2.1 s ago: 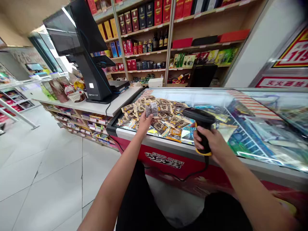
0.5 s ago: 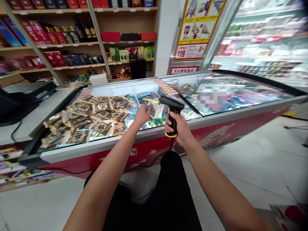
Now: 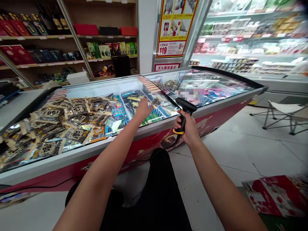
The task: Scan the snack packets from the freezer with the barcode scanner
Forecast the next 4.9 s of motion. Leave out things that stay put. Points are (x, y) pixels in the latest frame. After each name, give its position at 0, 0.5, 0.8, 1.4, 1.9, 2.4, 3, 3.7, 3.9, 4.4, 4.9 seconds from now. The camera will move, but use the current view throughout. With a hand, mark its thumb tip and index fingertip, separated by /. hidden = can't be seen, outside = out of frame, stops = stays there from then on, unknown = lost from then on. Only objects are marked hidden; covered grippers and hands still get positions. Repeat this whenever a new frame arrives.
black and yellow barcode scanner: (184, 113) (151, 120) (138, 125) (137, 124) (122, 131) (115, 135) (172, 123) (177, 127) (160, 126) (130, 132) (108, 130)
orange-edged snack packet: hidden (93, 131) (77, 132) (65, 133) (72, 115) (72, 116) (131, 103) (140, 106) stops
tan-edged clear snack packet: hidden hidden hidden hidden hidden hidden hidden hidden hidden (93, 123) (92, 117)
left hand: (153, 106)/(151, 100) (104, 134)/(98, 125) (89, 136)/(88, 126) (79, 128)/(82, 127) (72, 113)/(81, 108) (74, 113)/(82, 111) (131, 103)/(131, 98) (138, 109)/(138, 104) (117, 122)/(112, 115) (98, 127)/(92, 122) (98, 119)/(94, 114)
right hand: (180, 111)/(179, 112) (146, 121)/(146, 121) (132, 128)/(132, 127) (131, 127)/(132, 126) (114, 133)/(116, 135) (106, 138)/(113, 141) (167, 122)/(166, 122) (171, 126)/(170, 126) (155, 126)/(154, 125) (124, 134)/(126, 133) (97, 135)/(104, 135)

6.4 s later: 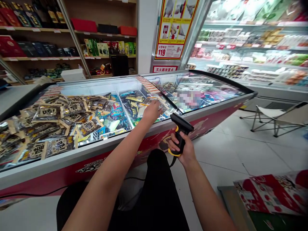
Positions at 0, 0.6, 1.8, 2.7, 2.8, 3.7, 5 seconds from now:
black and yellow barcode scanner: (180, 131) (147, 126) (96, 130) (168, 122) (172, 122) (136, 125) (106, 124)
tan-edged clear snack packet: (89, 127) (84, 127) (79, 117) (141, 96) (146, 96) hidden hidden
tan-edged clear snack packet: hidden hidden hidden hidden hidden (63, 113) (93, 109)
left hand: (160, 109)/(161, 104) (96, 129)/(92, 120) (82, 115)/(87, 114) (144, 98)/(141, 94) (148, 97)/(145, 94) (73, 116)/(71, 110) (87, 106)/(94, 104)
right hand: (178, 131)/(173, 130) (143, 127)/(142, 127) (83, 132)/(96, 133) (165, 119)/(164, 121) (169, 120)/(167, 121) (131, 127)/(131, 126) (95, 128)/(102, 131)

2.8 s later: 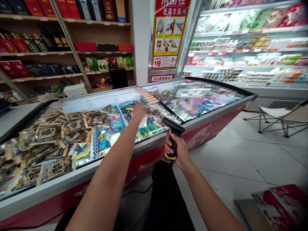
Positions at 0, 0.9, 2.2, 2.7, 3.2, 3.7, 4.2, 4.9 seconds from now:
black and yellow barcode scanner: (173, 135) (136, 141) (104, 144) (109, 142) (150, 118) (155, 114) (143, 114) (128, 110)
tan-edged clear snack packet: hidden (63, 131) (93, 125) (94, 124) (112, 116) (144, 105) hidden hidden
tan-edged clear snack packet: hidden hidden hidden hidden hidden hidden (94, 114) (87, 103)
left hand: (147, 108)/(144, 105) (73, 134)/(71, 127) (87, 123)/(94, 120) (85, 124)/(91, 120) (110, 111)/(113, 112) (147, 103)/(144, 103) (99, 115)/(99, 111) (81, 109)/(87, 112)
right hand: (170, 133)/(168, 134) (131, 143)/(131, 142) (93, 150)/(100, 150) (97, 148)/(103, 147) (149, 116)/(147, 117) (157, 113)/(153, 114) (141, 113)/(140, 114) (128, 107)/(125, 110)

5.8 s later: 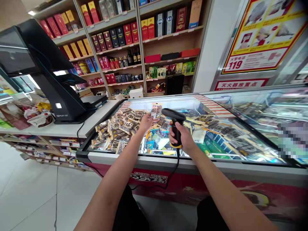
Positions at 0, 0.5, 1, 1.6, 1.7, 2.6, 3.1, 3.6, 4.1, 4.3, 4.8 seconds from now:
black and yellow barcode scanner: (176, 124) (189, 119) (230, 119) (218, 120) (217, 120) (180, 119) (181, 122) (206, 116) (208, 118) (206, 118) (197, 119)
tan-edged clear snack packet: (156, 112) (159, 113) (189, 118) hidden hidden hidden hidden hidden hidden hidden hidden
tan-edged clear snack packet: hidden hidden hidden hidden hidden (160, 111) (162, 113) (187, 111) hidden hidden hidden
left hand: (153, 117)/(154, 116) (155, 116)/(156, 116) (188, 116)/(187, 116) (186, 120)/(184, 116) (174, 119)/(169, 116) (161, 117)/(159, 112) (163, 118)/(162, 114) (189, 115)/(186, 111) (199, 117)/(199, 120) (175, 121)/(171, 119) (168, 127)/(162, 120)
right hand: (176, 122)/(170, 126) (192, 117)/(183, 120) (241, 121)/(226, 122) (226, 118)/(212, 122) (225, 118)/(211, 122) (181, 117)/(174, 121) (182, 119)/(175, 123) (216, 116)/(205, 116) (219, 117)/(207, 119) (217, 117)/(204, 119) (204, 117)/(193, 120)

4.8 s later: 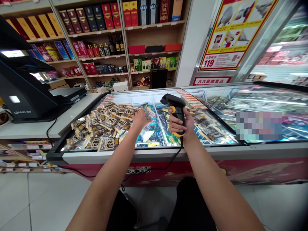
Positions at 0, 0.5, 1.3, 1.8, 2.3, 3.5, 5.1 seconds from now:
black and yellow barcode scanner: (177, 110) (165, 115) (168, 115) (179, 116) (176, 115) (164, 115) (178, 109)
tan-edged clear snack packet: (147, 114) (137, 103) (145, 105) hidden hidden hidden hidden
left hand: (152, 120)/(145, 113) (140, 103)/(139, 104) (149, 109)/(147, 106) unknown
right hand: (182, 108)/(173, 111) (164, 111)/(163, 120) (170, 111)/(163, 118) (188, 114)/(176, 121) (185, 113)/(175, 118) (164, 111)/(163, 121) (185, 106)/(175, 111)

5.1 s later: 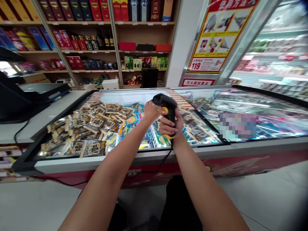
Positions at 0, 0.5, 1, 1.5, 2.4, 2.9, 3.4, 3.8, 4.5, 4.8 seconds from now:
black and yellow barcode scanner: (167, 110) (165, 113) (164, 113) (157, 114) (155, 117) (167, 116) (164, 115) (164, 115) (149, 107) (149, 109)
tan-edged clear snack packet: hidden (109, 108) (105, 101) (134, 106) (132, 107) hidden hidden hidden hidden hidden
tan-edged clear snack packet: hidden hidden hidden hidden hidden hidden hidden (123, 111) (126, 99) (124, 99)
left hand: (158, 107)/(157, 105) (118, 109)/(114, 108) (113, 107)/(110, 101) (131, 108)/(136, 102) (130, 107)/(132, 101) unknown
right hand: (174, 108)/(165, 113) (169, 109)/(161, 115) (169, 110)/(160, 116) (159, 108)/(155, 116) (156, 110)/(151, 119) (174, 113)/(160, 119) (172, 112)/(157, 119) (171, 111)/(157, 119) (149, 101)/(147, 109) (147, 105)/(146, 111)

